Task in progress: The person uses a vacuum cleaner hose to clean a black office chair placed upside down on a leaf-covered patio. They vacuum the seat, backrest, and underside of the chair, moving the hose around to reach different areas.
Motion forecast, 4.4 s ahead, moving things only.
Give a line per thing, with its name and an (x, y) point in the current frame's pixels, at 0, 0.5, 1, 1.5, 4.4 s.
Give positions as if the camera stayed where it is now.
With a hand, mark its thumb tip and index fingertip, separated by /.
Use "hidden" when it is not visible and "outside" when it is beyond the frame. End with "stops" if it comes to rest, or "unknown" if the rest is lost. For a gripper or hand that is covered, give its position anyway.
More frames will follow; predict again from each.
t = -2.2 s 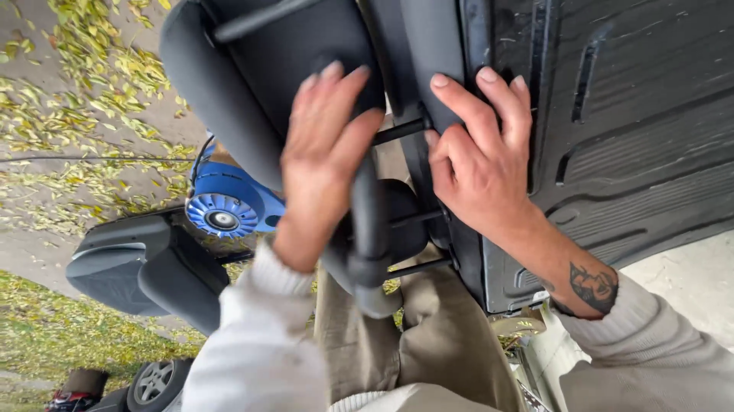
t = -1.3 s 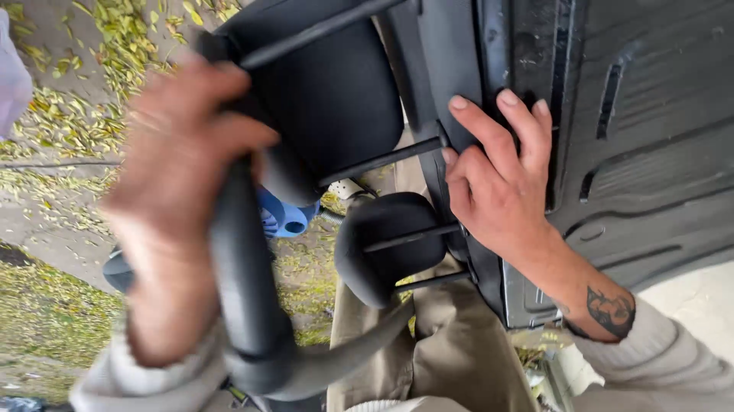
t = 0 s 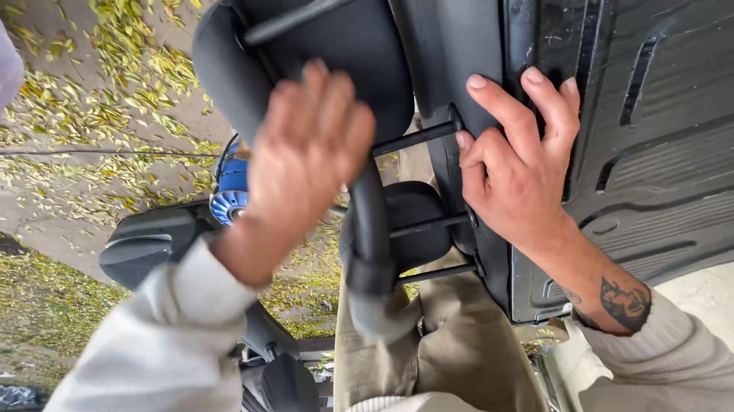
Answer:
gray vacuum hose with black handle nozzle: (369, 223) (369, 232) (189, 243) outside (45, 19)
left hand: (349, 129)/(340, 121) (350, 145)/(344, 136) (244, 135)/(127, 50) outside outside
right hand: (464, 134)/(487, 159) (467, 132)/(489, 156) (274, 393)/(261, 327) (239, 241)/(256, 145) (320, 37)/outside

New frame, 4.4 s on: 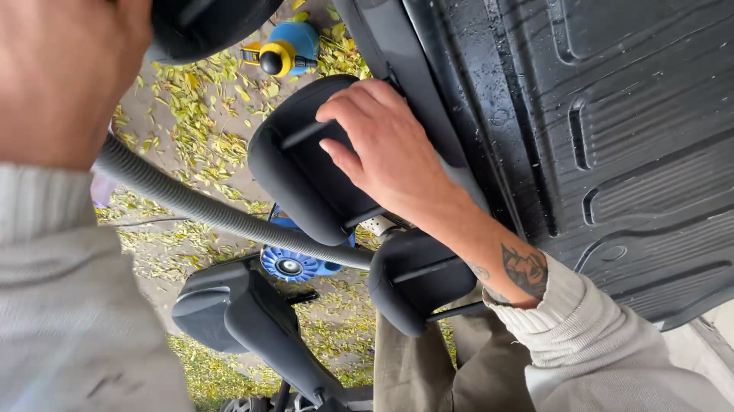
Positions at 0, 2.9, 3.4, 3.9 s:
gray vacuum hose with black handle nozzle: (143, 177) (130, 166) (142, 154) (179, 147)
left hand: (100, 26)/(81, 30) (154, 167)/(152, 123) (187, 158)/(185, 137) (160, 192)/(187, 149)

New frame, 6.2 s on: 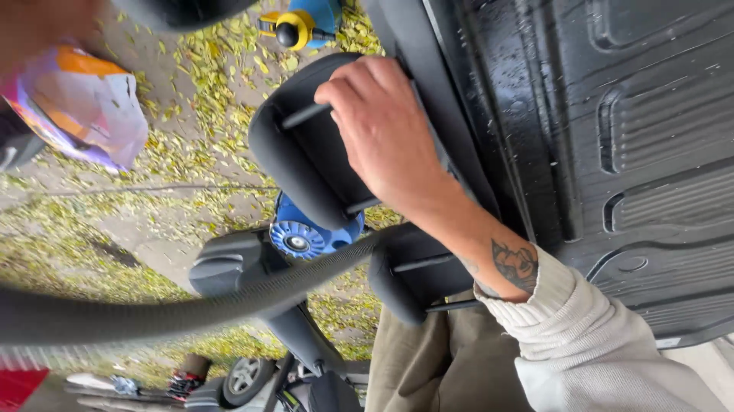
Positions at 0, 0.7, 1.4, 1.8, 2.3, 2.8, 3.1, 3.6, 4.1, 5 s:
gray vacuum hose with black handle nozzle: hidden outside outside outside outside outside outside (63, 266) (183, 321) (378, 218)
right hand: (336, 113)/(324, 100) (296, 112)/(286, 89) (271, 102)/(267, 86) (267, 112)/(254, 88) (286, 106)/(276, 85) (283, 109)/(277, 88) (289, 112)/(281, 91) (261, 110)/(254, 79) (278, 113)/(211, 162) (634, 225)/(660, 200)

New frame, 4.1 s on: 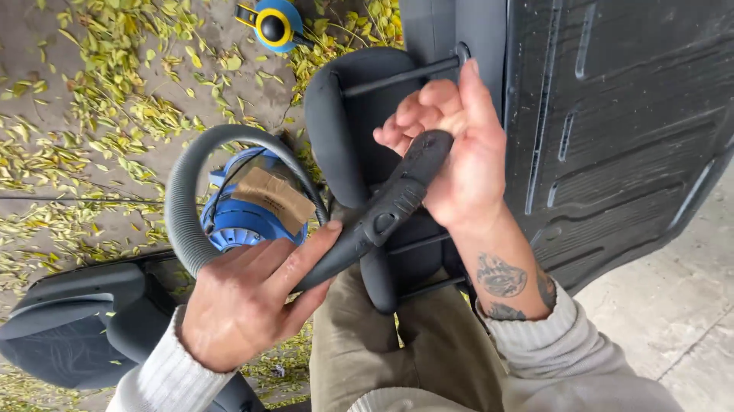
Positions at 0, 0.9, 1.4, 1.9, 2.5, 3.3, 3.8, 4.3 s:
gray vacuum hose with black handle nozzle: (344, 252) (464, 179) (489, 185) (489, 223) (464, 212) (447, 230) (457, 278) (465, 315)
left hand: (323, 285)/(334, 227) (439, 193)/(484, 174) (459, 195)/(503, 180) (457, 239)/(500, 227) (438, 250)/(471, 231) (432, 258)/(460, 239) (425, 298)/(464, 286) (442, 326)/(475, 316)
right hand: (479, 75)/(434, 101) (594, 187)/(602, 173) (580, 185)/(593, 169) (605, 222)/(624, 208) (595, 237)/(610, 227) (583, 240)/(594, 229) (587, 238)/(595, 228) (579, 237)/(586, 226)

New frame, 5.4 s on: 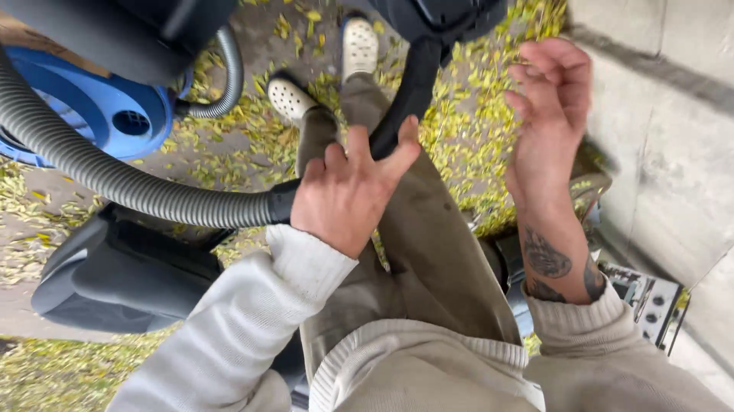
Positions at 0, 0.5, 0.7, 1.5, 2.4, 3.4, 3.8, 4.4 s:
gray vacuum hose with black handle nozzle: (392, 124) (448, 155) (399, 164) (417, 212) (444, 101) (464, 167) (489, 142) (499, 201)
left hand: (367, 163)/(406, 127) (423, 189)/(463, 154) (383, 191)/(408, 163) (474, 181)/(433, 178) (463, 52)/(444, 33) (490, 126)/(447, 103) (509, 159)/(490, 139) (495, 152)/(505, 128)
right hand: (533, 78)/(549, 46) (509, 92)/(441, 108) (521, 109)/(461, 124) (557, 196)/(544, 129) (612, 82)/(604, 69) (614, 64)/(609, 50) (619, 55)/(610, 47) (630, 19)/(621, 5)

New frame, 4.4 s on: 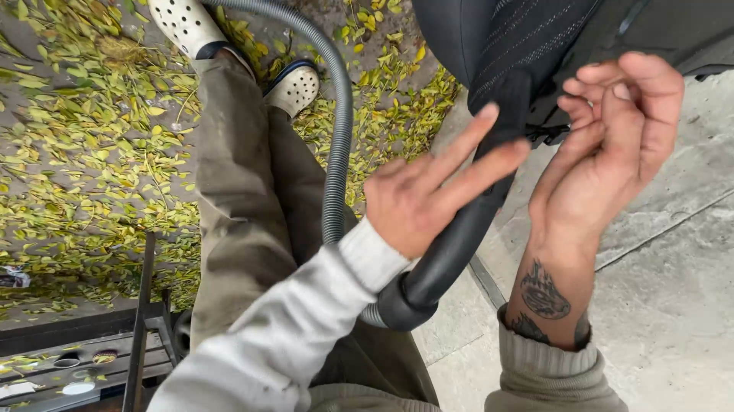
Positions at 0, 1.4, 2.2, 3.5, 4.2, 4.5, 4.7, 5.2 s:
gray vacuum hose with black handle nozzle: (464, 229) (418, 75) (412, 92) (465, 124) (500, 176) (474, 233) (546, 73) (600, 2)
left hand: (471, 172)/(517, 142) outside (476, 13)/(460, 8) (535, 58)/outside (503, 169)/(523, 119) (479, 178)/(520, 154) (554, 15)/outside (600, 13)/outside
right hand: (623, 96)/(623, 80) (652, 60)/(646, 19) (655, 50)/(625, 36) (705, 71)/(630, 46) (693, 73)/(646, 28) (718, 62)/(674, 9) outside/(698, 9) outside

